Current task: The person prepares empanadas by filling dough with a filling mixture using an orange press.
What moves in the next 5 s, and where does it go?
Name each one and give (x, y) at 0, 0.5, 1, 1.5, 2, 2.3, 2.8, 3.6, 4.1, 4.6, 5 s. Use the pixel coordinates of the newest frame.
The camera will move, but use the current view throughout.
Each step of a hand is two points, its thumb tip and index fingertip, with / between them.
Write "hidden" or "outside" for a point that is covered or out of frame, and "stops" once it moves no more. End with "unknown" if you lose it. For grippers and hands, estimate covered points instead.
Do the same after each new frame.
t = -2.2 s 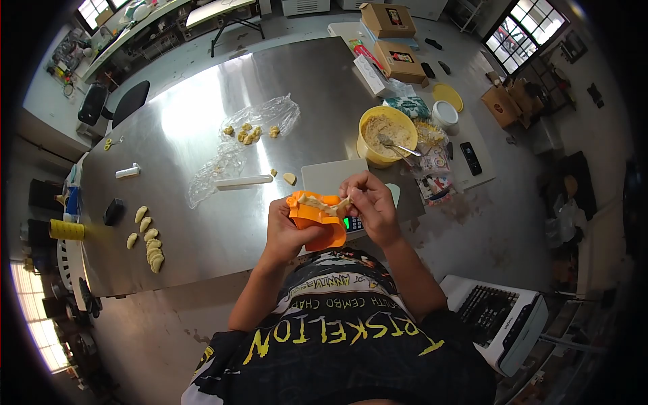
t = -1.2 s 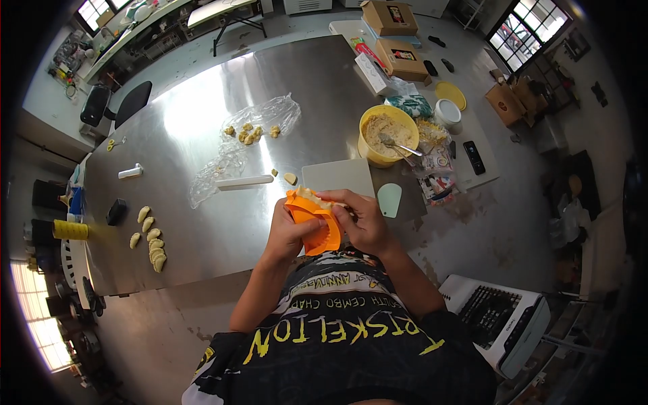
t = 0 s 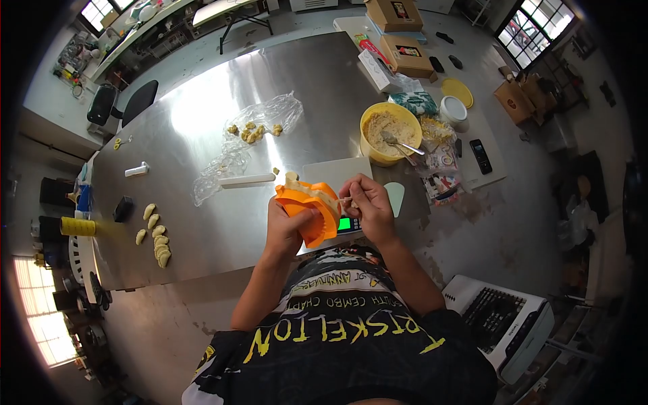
orange empanada press with dough: (310, 211) (313, 207) (322, 201) (332, 195) (338, 194) (342, 199) (336, 203) (345, 192) (338, 192) (330, 192) (336, 191)
left hand: (315, 211)/(311, 191) (313, 200)/(315, 185) (322, 196)/(321, 180) (336, 196)/(325, 177) (340, 197)/(325, 173) (344, 203)/(331, 180) (337, 202)/(328, 183) (337, 191)/(328, 175) (335, 193)/(323, 177) (330, 202)/(313, 181) (333, 194)/(320, 178)
right hand: (353, 183)/(341, 192) (351, 181)/(344, 181) (346, 185)/(341, 186) (350, 183)/(352, 184) (369, 175)/(360, 187) (362, 179)/(363, 191) (367, 182)/(355, 189) (367, 183)/(367, 178) (367, 176)/(359, 176) (361, 184)/(351, 173) (363, 184)/(366, 179)

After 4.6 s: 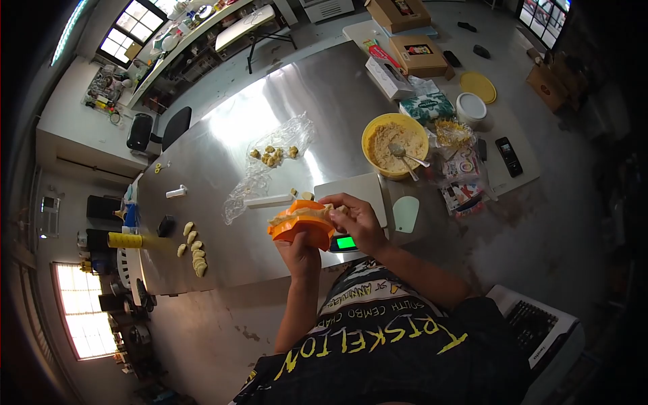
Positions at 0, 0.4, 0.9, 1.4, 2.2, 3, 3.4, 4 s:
orange empanada press with dough: (303, 223) (309, 221) (315, 218) (318, 223) (272, 240) (225, 244) (217, 249) (213, 236)
left hand: (304, 231)/(292, 211) (308, 223)/(299, 208) (308, 221)/(307, 205) (318, 227)/(306, 212) (272, 241)/(263, 230) (218, 242)/(223, 230) (211, 246)/(216, 234) (204, 234)/(211, 224)
right hand: (331, 214)/(321, 204) (333, 214)/(337, 208) (351, 200)/(348, 196) (341, 220)/(342, 221) (290, 232)/(299, 239) (230, 246)/(241, 254) (228, 245)/(240, 249) (241, 228)/(240, 239)

